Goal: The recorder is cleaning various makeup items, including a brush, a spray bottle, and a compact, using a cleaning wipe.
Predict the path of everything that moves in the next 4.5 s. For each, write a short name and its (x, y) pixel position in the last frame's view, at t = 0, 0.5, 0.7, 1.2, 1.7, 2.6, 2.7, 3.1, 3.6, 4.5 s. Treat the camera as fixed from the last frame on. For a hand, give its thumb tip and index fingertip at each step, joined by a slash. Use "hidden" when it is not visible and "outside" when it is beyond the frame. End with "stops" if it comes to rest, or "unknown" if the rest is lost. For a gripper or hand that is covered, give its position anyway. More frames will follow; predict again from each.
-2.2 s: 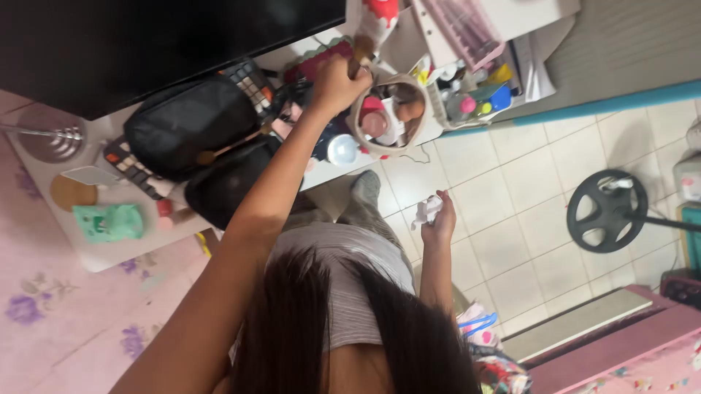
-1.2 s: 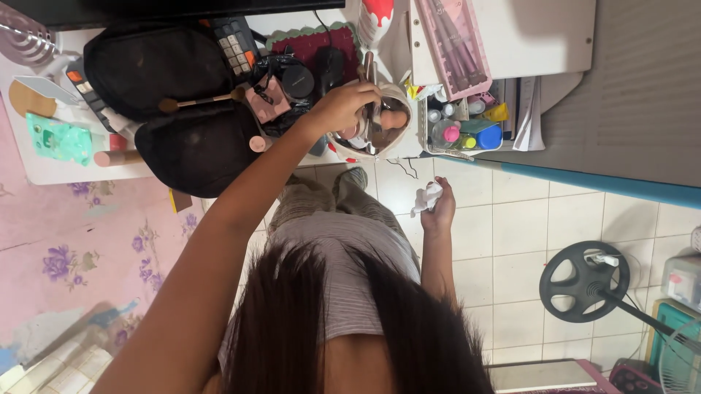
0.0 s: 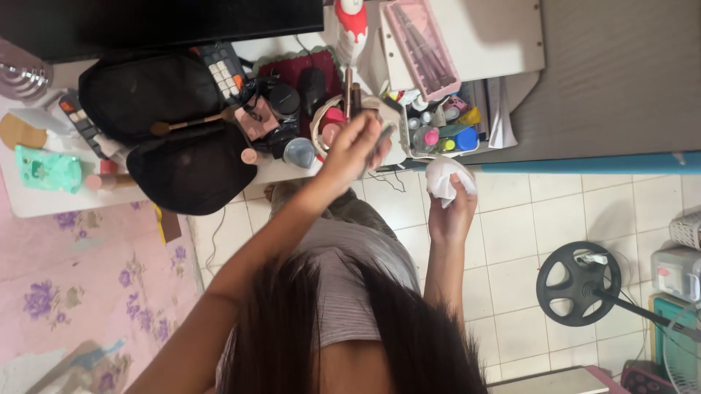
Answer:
white cleaning wipe: (447, 178) (436, 172) (438, 172) (439, 170) (437, 167) (446, 179) (455, 182) (458, 201) (461, 190) (431, 179)
silver flat makeup brush with black bristles: (376, 148) (416, 156) (414, 156) (409, 146) (409, 152) (409, 152) (414, 156) (421, 162) (424, 168) (394, 137)
left hand: (376, 123)/(384, 131) (410, 165)/(398, 159) (411, 162)/(397, 158) (399, 148)/(391, 159) (399, 167)/(412, 156) (389, 165)/(408, 159) (393, 169)/(415, 162) (398, 172)/(422, 172) (421, 195)/(432, 171) (403, 162)/(406, 165)
right hand: (455, 177)/(456, 165) (435, 168)/(437, 146) (428, 167)/(437, 151) (427, 163)/(434, 157) (427, 177)/(428, 169) (435, 178)/(443, 165) (452, 179)/(470, 181) (493, 177)/(491, 190) (461, 195)/(479, 183) (466, 186)/(473, 190)

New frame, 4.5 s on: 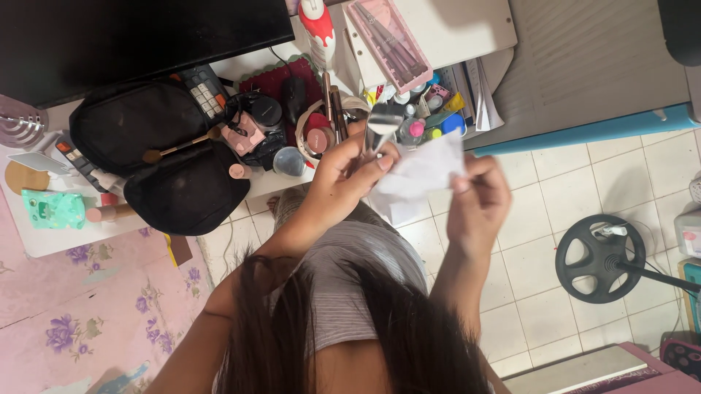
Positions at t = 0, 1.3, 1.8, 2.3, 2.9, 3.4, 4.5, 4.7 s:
white cleaning wipe: (418, 175) (434, 192) (434, 195) (432, 196) (430, 203) (426, 214) (418, 219) (429, 217)
silver flat makeup brush with black bristles: (376, 136) (427, 183) (434, 187) (436, 195) (438, 202) (435, 235) (419, 241) (412, 233)
left hand: (388, 160)/(392, 163) (418, 202)/(411, 198) (421, 206)/(414, 197) (424, 211)/(420, 196) (411, 212)/(425, 187) (423, 234)/(428, 212) (387, 224)/(398, 216) (402, 238)/(410, 208)
right hand: (456, 178)/(464, 181) (440, 181)/(444, 161) (448, 189)/(452, 184) (449, 195)/(448, 181) (448, 207)/(446, 195) (449, 239)/(432, 220) (416, 244)/(427, 221) (437, 257)/(425, 204)

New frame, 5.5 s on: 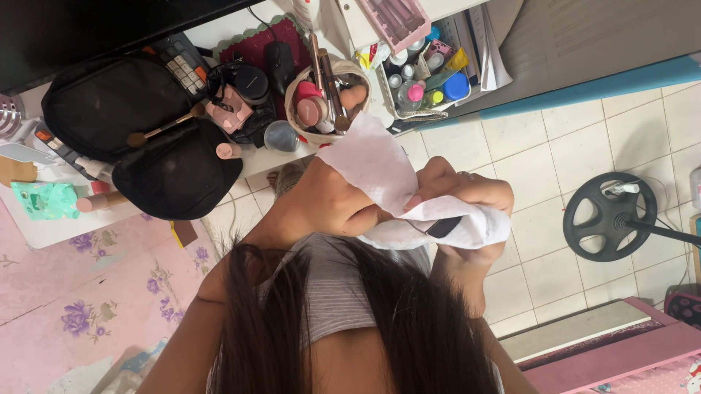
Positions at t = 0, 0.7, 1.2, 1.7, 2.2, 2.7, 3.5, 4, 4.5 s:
white cleaning wipe: (416, 205) (416, 206) (415, 206) (408, 205) (426, 213) (428, 203) (480, 199) (453, 183) (448, 184)
silver flat makeup brush with black bristles: (418, 225) (414, 219) (415, 224) (433, 218) (409, 200) (398, 185) (419, 176) (418, 165) (426, 166)
left hand: (379, 203)/(401, 183) (401, 221)/(411, 191) (394, 217)/(406, 193) (388, 207)/(403, 184) (396, 193)/(416, 174) (385, 181)/(412, 151) (377, 172)/(410, 142) (390, 175)/(409, 137) (393, 177)/(411, 143)
right hand: (452, 218)/(435, 211) (439, 226)/(427, 203) (438, 235)/(429, 211) (434, 205)/(447, 217) (444, 201)/(469, 180) (468, 202)/(466, 158) (576, 194)/(566, 157) (496, 172)/(490, 145) (444, 166)/(462, 149)

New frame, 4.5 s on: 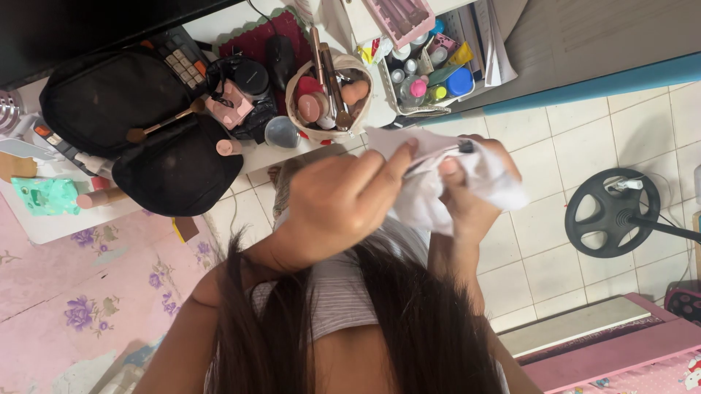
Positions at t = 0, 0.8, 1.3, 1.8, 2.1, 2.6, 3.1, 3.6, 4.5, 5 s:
white cleaning wipe: (449, 181) (448, 154) (436, 185) (445, 163) (455, 156) (422, 172) (409, 188) (398, 207) (403, 203) (392, 195)
silver flat makeup brush with black bristles: (427, 163) (455, 141) (421, 180) (418, 166) (417, 162) (411, 158) (401, 171) (399, 173) (400, 178) (391, 158)
left hand: (394, 174)/(412, 140) (411, 189)/(432, 135) (425, 147)/(442, 126) (407, 154)/(375, 154) (411, 207)/(391, 198) (363, 175)/(364, 171) (389, 187)/(390, 168) (385, 191)/(387, 163) (385, 192)/(369, 165) (375, 157)/(364, 147)
right hand: (446, 163)/(463, 145) (457, 146)/(463, 129) (440, 115)/(416, 115) (456, 137)/(441, 133) (448, 149)/(443, 149) (422, 188)/(415, 165) (397, 200)/(402, 171) (409, 217)/(398, 188) (406, 217)/(402, 179) (398, 203)/(389, 182)

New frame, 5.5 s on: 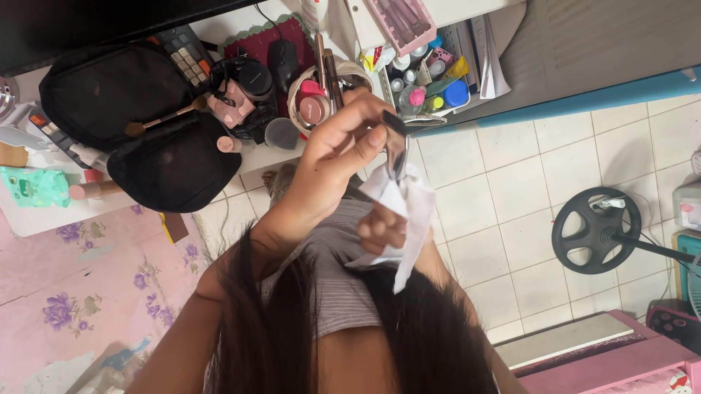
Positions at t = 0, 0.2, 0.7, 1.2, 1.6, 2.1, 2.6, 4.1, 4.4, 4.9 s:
white cleaning wipe: (405, 208) (412, 204) (387, 188) (400, 197) (436, 178) (436, 150) (455, 147) (456, 137) (465, 132) (453, 135)
silver flat makeup brush with black bristles: (395, 159) (409, 160) (395, 148) (365, 142) (375, 157) (415, 144) (413, 137) (405, 143) (416, 152) (414, 144)
left hand: (383, 134)/(393, 133) (400, 150)/(391, 149) (388, 133)/(384, 122) (349, 111)/(385, 122) (362, 135)/(398, 152) (414, 151)/(408, 142) (416, 147)/(408, 146) (407, 150)/(395, 150) (417, 157)/(407, 155) (414, 154)/(407, 147)
right hand: (405, 203)/(393, 224) (422, 192)/(405, 206) (398, 202)/(380, 183) (415, 202)/(398, 195) (453, 187)/(436, 165) (453, 148)/(442, 126) (453, 135)/(462, 124) (489, 137)/(465, 103) (497, 160)/(474, 124) (437, 155)/(448, 145)

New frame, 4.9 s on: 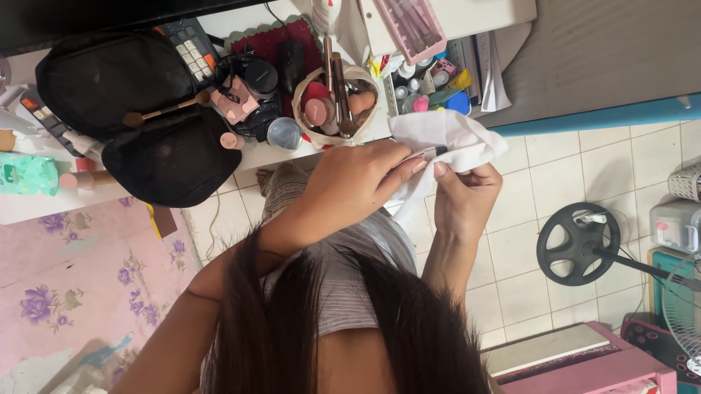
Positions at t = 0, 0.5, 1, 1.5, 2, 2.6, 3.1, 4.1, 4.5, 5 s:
white cleaning wipe: (455, 148) (470, 157) (459, 156) (467, 166) (457, 163) (464, 169) (464, 161) (470, 168) (479, 197) (486, 200)
silver flat makeup brush with black bristles: (418, 156) (422, 161) (426, 162) (428, 167) (426, 168) (427, 164) (428, 165) (428, 164) (431, 181) (436, 199)
left hand: (419, 168)/(410, 159) (424, 169)/(413, 166) (427, 176)/(410, 168) (430, 176)/(421, 168) (429, 181)/(414, 176) (425, 172)/(420, 162) (429, 178)/(413, 171) (425, 178)/(420, 166) (422, 192)/(423, 180) (428, 208)/(433, 179)
right hand: (438, 167)/(449, 158) (486, 161)/(485, 151) (445, 163)/(460, 149) (479, 161)/(480, 150) (459, 161)/(455, 155) (488, 164)/(469, 139) (458, 159)/(458, 151) (459, 172)/(462, 159) (467, 208)/(482, 169) (460, 208)/(463, 189)

